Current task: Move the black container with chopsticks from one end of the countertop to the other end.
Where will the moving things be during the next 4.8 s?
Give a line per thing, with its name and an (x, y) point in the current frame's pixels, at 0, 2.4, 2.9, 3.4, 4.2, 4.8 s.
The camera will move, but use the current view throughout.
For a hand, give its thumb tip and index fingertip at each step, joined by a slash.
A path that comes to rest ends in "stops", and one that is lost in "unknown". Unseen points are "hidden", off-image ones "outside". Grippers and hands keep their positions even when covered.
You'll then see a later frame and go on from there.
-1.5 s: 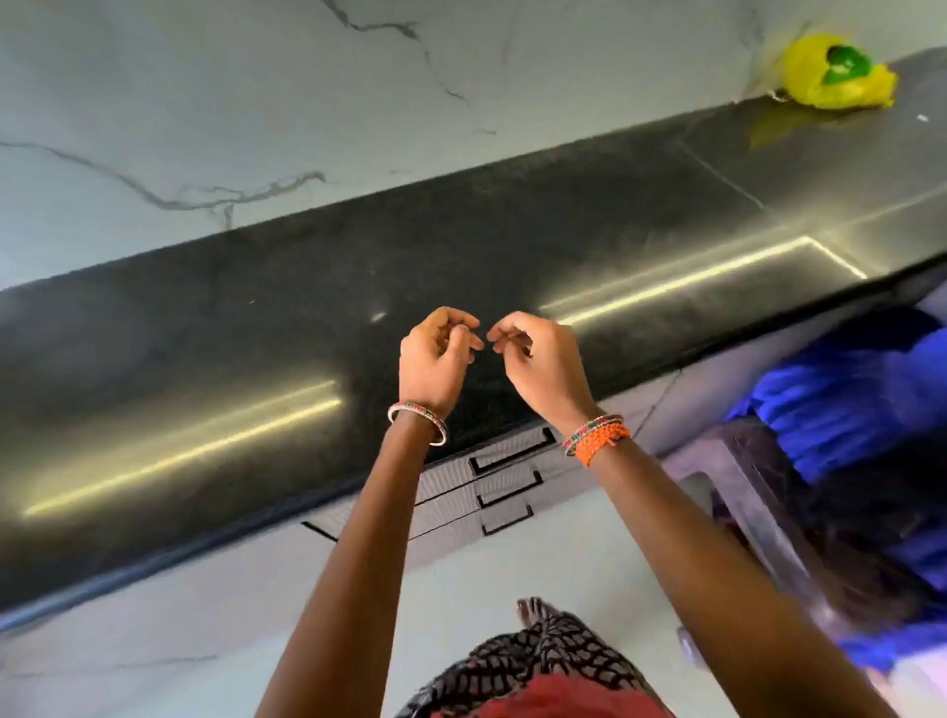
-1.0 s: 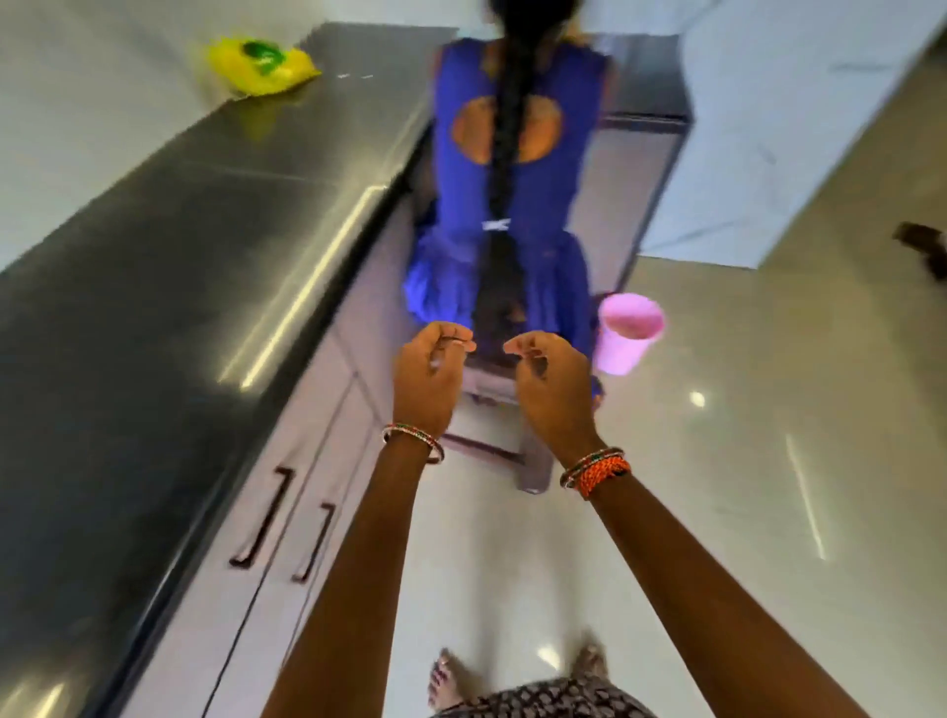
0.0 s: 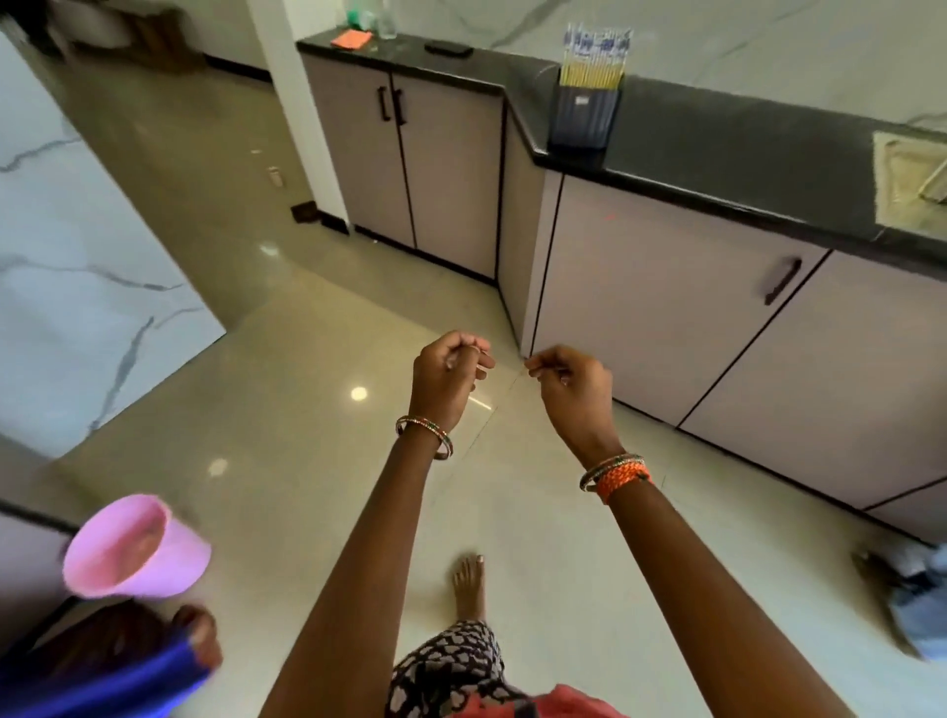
black chopstick container: (583, 117) hidden (499, 234) (523, 488) outside hidden

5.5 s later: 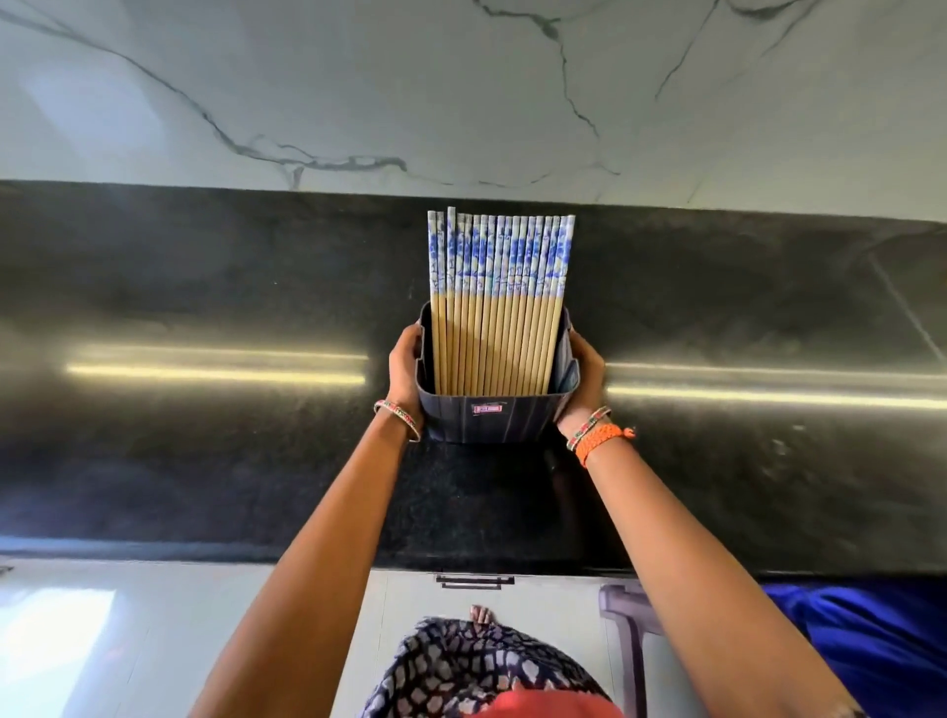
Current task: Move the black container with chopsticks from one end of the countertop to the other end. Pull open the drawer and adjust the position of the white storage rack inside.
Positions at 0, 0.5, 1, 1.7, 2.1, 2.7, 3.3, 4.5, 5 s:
top kitchen drawer: (476, 577) (476, 577) (476, 577) (478, 537) (477, 558) (475, 622) (474, 645) (490, 609) (490, 609)
left hand: (423, 327)/(439, 343) (368, 396)/(394, 387) (440, 602)/(456, 573) (452, 596)/(456, 584) outside outside outside outside outside
right hand: (562, 324)/(529, 330) (612, 389)/(589, 383) (495, 606)/(486, 592) (478, 599)/(465, 583) outside/(458, 713) outside outside outside outside

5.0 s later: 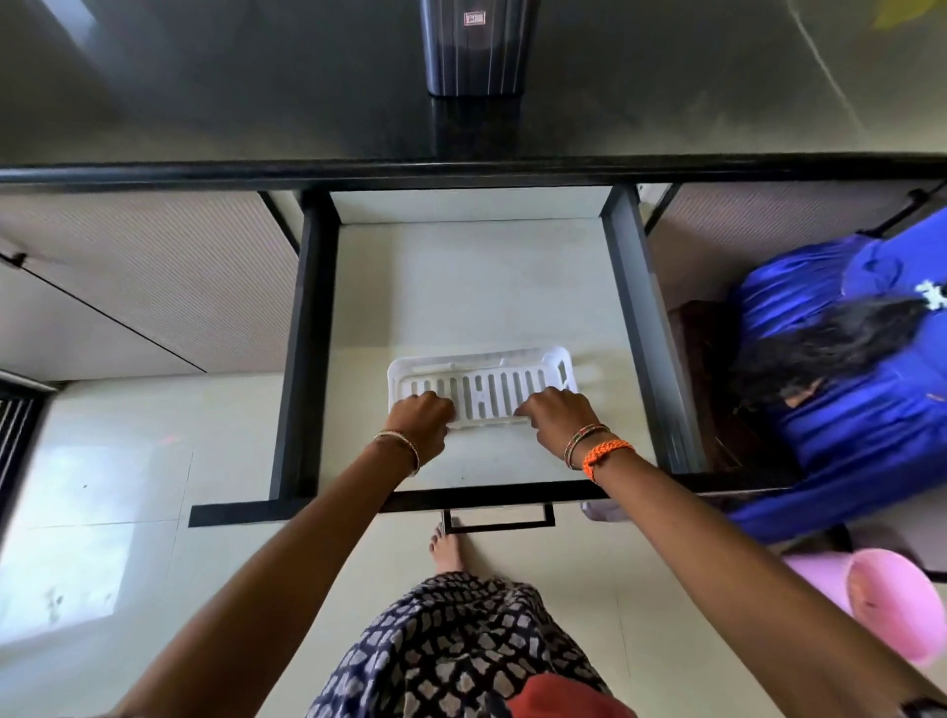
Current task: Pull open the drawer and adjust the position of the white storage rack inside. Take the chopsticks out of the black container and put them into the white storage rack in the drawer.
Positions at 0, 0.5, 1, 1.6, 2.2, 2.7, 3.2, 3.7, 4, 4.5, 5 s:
pair of blue-patterned wooden chopsticks: hidden hidden outside outside (539, 322) (506, 374) (478, 419) stops
left hand: (438, 426)/(442, 417) (438, 164)/(452, 170) outside outside (393, 325)/(404, 323) (387, 399)/(386, 394) (393, 397)/(388, 391) (394, 399)/(388, 398) (381, 205)/(385, 197) outside outside
right hand: (550, 416)/(516, 405) (540, 120)/(519, 124) outside outside (570, 313)/(574, 308) unknown

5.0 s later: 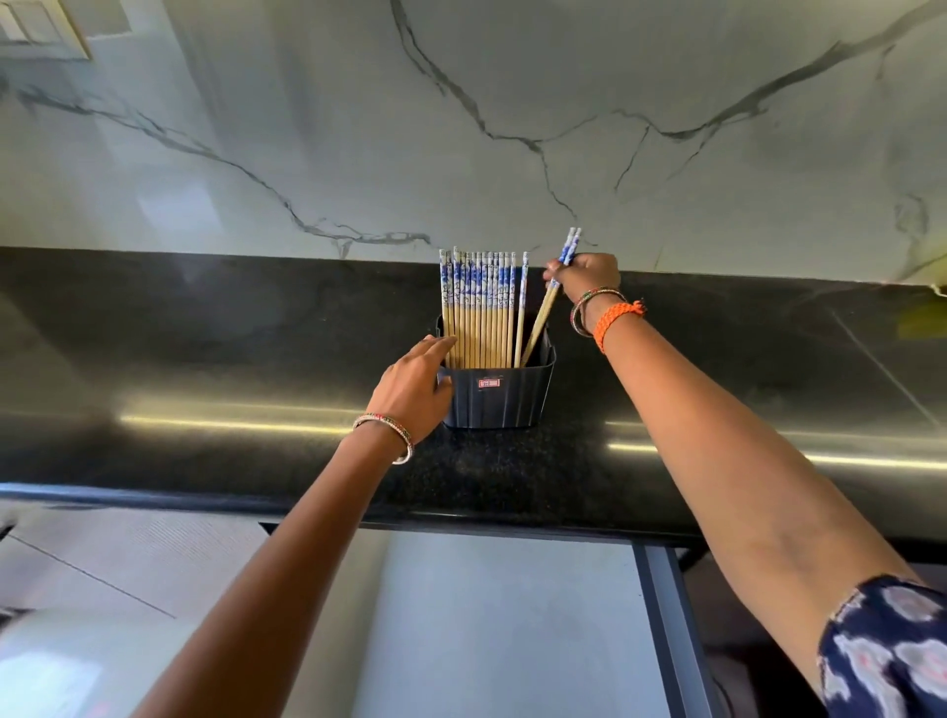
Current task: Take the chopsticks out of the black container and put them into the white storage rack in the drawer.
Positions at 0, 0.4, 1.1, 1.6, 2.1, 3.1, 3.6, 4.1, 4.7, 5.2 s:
pair of blue-patterned wooden chopsticks: (549, 301) (619, 265) outside outside outside hidden hidden hidden outside outside
pair of blue-patterned wooden chopsticks: hidden hidden hidden hidden hidden hidden (511, 312) (605, 276) outside outside
left hand: (443, 377)/(452, 331) (409, 444)/(427, 403) outside outside outside (434, 327)/(432, 316) (449, 318)/(468, 335) (422, 356)/(438, 345) outside outside
right hand: (549, 267)/(549, 273) (657, 215)/(647, 219) outside outside outside (550, 316)/(543, 301) (507, 300)/(511, 305) (631, 255)/(628, 244) outside unknown

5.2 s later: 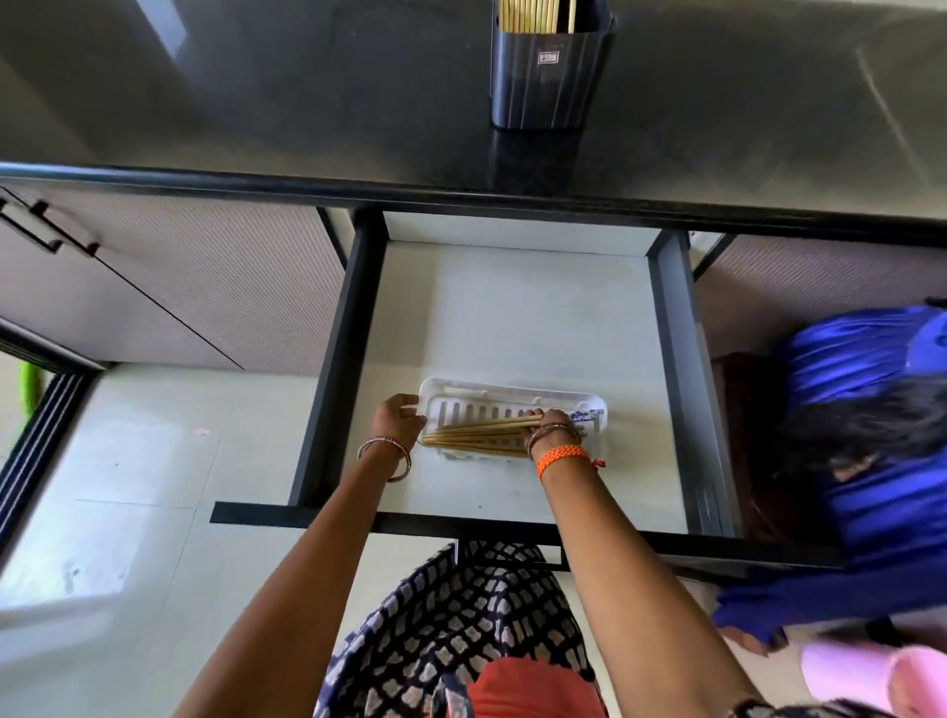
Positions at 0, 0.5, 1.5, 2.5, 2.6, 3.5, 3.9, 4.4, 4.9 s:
pair of blue-patterned wooden chopsticks: (527, 413) (505, 437) (506, 426) hidden hidden hidden hidden hidden hidden
pair of blue-patterned wooden chopsticks: hidden hidden hidden outside outside (531, 373) (511, 422) (511, 414) (512, 405)
left hand: (419, 422)/(414, 407) (420, 426)/(427, 410) (425, 301)/(435, 289) (500, 22)/(501, 16) (500, 23)/(499, 14) (433, 370)/(434, 364) (414, 394)/(417, 386) (412, 407)/(417, 401) (410, 405)/(418, 399)

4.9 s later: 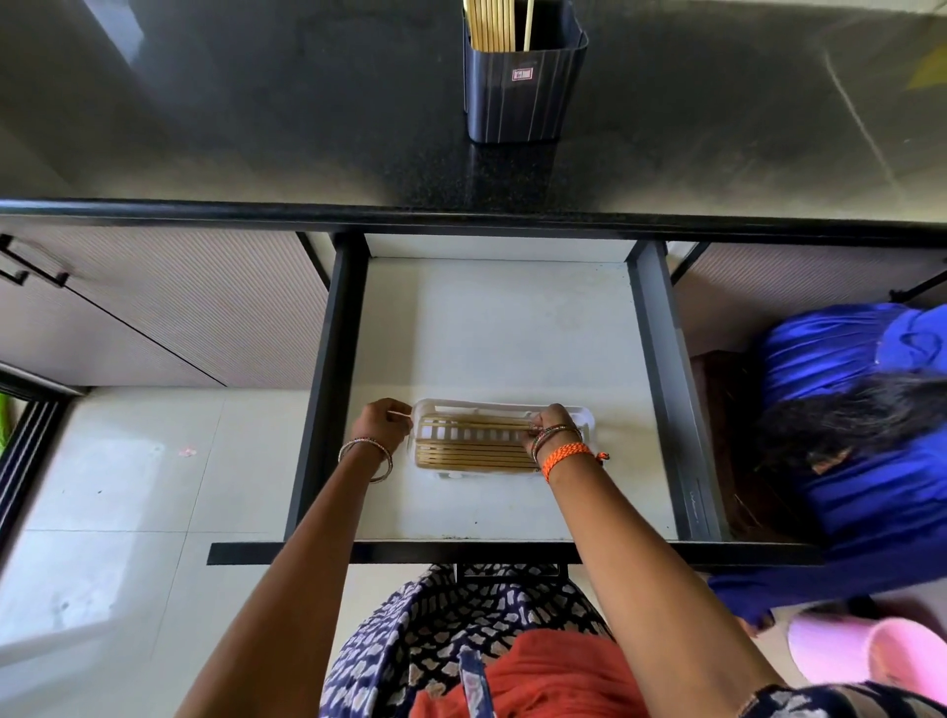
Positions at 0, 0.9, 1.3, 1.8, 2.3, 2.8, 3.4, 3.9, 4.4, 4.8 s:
pair of blue-patterned wooden chopsticks: (503, 425) hidden hidden (516, 384) hidden hidden hidden hidden hidden hidden
pair of blue-patterned wooden chopsticks: hidden hidden outside outside (507, 420) (502, 423) (495, 426) hidden hidden hidden
pair of blue-patterned wooden chopsticks: hidden hidden hidden hidden hidden hidden hidden hidden (498, 4) outside
left hand: (402, 426)/(410, 418) (478, 37)/(476, 5) (472, 56)/(480, 45) (442, 137)/(450, 126) (409, 400)/(407, 387) (412, 422)/(413, 412) (405, 404)/(414, 393) (459, 14)/outside (459, 34)/(463, 22) (453, 25)/(460, 16)
right hand: (543, 421)/(537, 415) outside outside outside (545, 414)/(543, 404) unknown

